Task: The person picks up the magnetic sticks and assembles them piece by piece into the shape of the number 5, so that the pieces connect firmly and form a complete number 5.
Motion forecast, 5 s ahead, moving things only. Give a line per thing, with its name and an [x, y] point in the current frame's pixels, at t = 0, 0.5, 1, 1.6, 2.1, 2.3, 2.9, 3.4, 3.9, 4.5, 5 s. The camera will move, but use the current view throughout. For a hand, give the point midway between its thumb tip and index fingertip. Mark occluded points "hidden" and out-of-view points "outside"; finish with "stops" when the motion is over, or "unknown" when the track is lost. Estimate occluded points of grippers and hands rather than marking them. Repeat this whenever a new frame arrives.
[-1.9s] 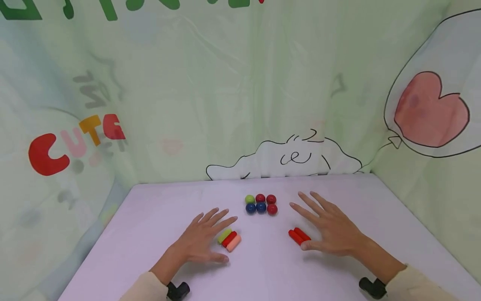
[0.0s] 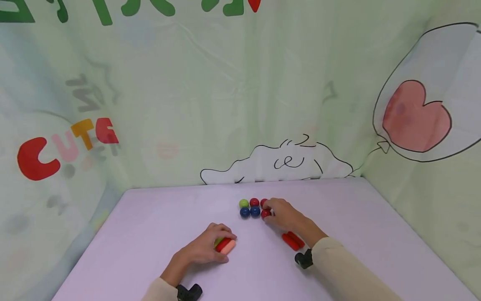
red magnetic ball: [266, 214] [266, 214] [265, 219] [266, 230] [268, 235] [268, 236] stops
pink magnetic stick: [228, 247] [228, 247] [228, 247] [228, 247] [228, 247] [228, 247] [230, 246] [231, 247] [234, 246] [241, 233] [254, 231]
left hand: [244, 248] [246, 249] [242, 249] [242, 249] [242, 250] [243, 250] [244, 244] [246, 247] [248, 246] [255, 234] [265, 232]
right hand: [274, 215] [273, 215] [272, 221] [274, 233] [277, 237] stops

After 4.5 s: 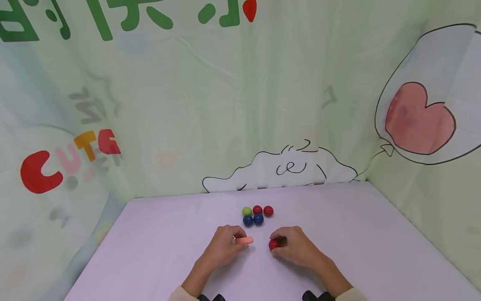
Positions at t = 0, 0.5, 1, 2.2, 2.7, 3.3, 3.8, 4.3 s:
pink magnetic stick: [244, 241] [257, 238] [261, 244] stops
left hand: [258, 242] [269, 240] [271, 244] [275, 244] [268, 233] [269, 218] [273, 220] [277, 227]

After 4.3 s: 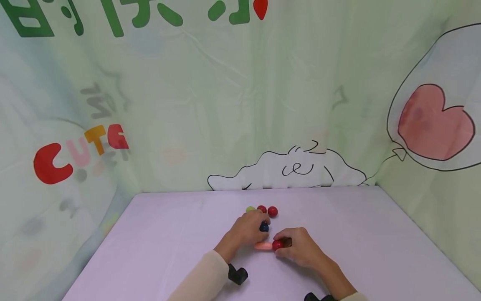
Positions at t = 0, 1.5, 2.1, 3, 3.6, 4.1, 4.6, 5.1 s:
blue magnetic ball: [264, 227] [252, 234] [250, 240] stops
left hand: [280, 229] [268, 234] [266, 240] [267, 243] [266, 242] [263, 235] [247, 238] [242, 251]

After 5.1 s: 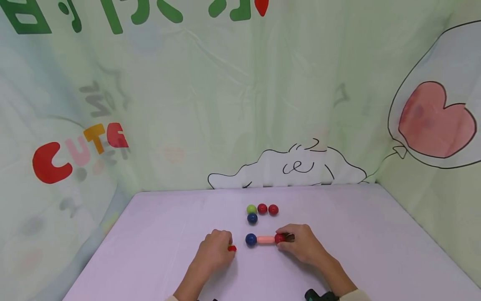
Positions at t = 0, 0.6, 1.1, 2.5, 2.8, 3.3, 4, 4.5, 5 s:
red magnetic stick: [232, 249] [235, 254] [242, 255] [250, 256] stops
left hand: [243, 249] [245, 256] [256, 252] [265, 238] stops
right hand: [288, 239] [288, 240] [288, 240] [288, 240] [288, 240] [288, 240] [279, 223] [266, 220] [268, 225]

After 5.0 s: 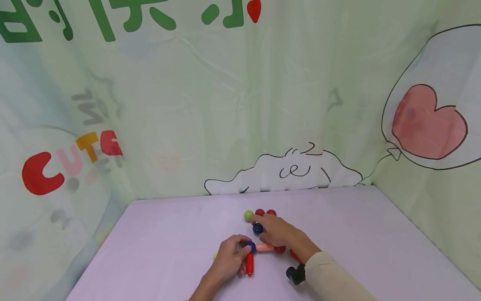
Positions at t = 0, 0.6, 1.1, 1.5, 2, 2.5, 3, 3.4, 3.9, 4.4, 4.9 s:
blue magnetic ball: [258, 228] [265, 228] [263, 230] [262, 243] [261, 261] [255, 278] [252, 280] stops
left hand: [264, 243] [263, 243] [263, 243] [262, 242] [262, 242] [262, 242] [263, 242] [262, 242] [262, 242] [267, 250] [270, 270]
right hand: [266, 230] [273, 231] [271, 233] [270, 243] [269, 263] [265, 281] [263, 282] [265, 280] [275, 259] [286, 242] [289, 221]

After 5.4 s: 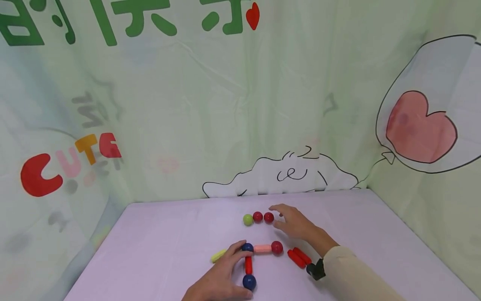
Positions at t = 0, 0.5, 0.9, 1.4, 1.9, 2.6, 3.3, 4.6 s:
red magnetic stick: [303, 256] [303, 256] [303, 256] [305, 258] [302, 253] [280, 250] [265, 280] [264, 277]
right hand: [282, 217] [291, 231] [305, 246] [308, 252] [309, 249] [289, 252] [273, 282] [270, 278]

